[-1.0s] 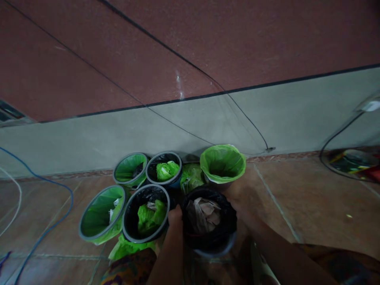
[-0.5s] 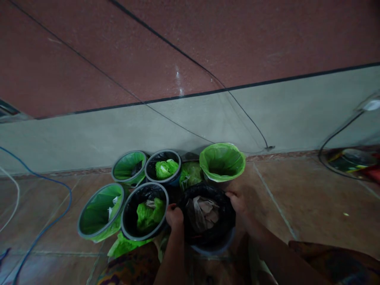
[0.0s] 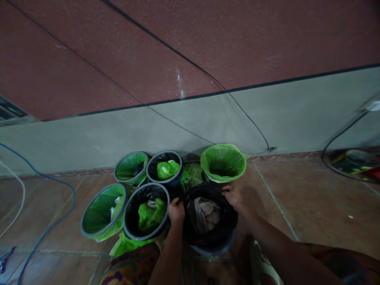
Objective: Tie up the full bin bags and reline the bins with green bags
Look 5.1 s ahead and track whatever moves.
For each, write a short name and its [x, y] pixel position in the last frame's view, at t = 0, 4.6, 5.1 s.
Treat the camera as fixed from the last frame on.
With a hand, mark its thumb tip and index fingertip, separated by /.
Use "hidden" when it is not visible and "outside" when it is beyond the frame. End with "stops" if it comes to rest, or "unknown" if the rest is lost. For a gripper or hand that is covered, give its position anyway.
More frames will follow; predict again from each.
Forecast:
black bin bag with red drawstring: [208, 215] [203, 226] [204, 220]
left hand: [180, 203]/[182, 200] [175, 230]/[178, 227] [170, 213]/[172, 213]
right hand: [224, 192]/[221, 192] [225, 199]/[226, 203] [227, 194]/[225, 191]

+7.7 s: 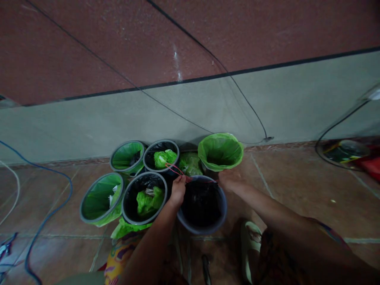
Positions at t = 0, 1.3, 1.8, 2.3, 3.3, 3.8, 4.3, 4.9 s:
left hand: [186, 175]/[190, 180] [199, 179]/[202, 187] unknown
right hand: [220, 184]/[220, 184] [202, 183]/[196, 182] [206, 184]/[206, 189] unknown

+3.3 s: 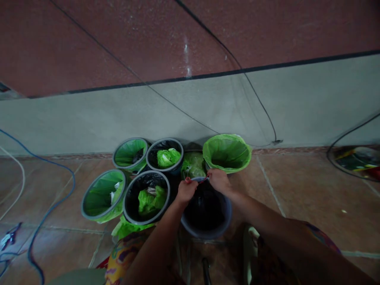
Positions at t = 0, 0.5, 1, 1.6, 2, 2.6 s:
left hand: [197, 183]/[196, 189] [202, 184]/[201, 184] [200, 182]/[203, 185] [198, 181]/[203, 182] [199, 182]/[203, 183] [196, 184]/[198, 189]
right hand: [211, 175]/[207, 177] [202, 179]/[197, 180] [205, 182]/[198, 169] [202, 184]/[197, 182] [200, 188]/[200, 188] [201, 186]/[199, 190]

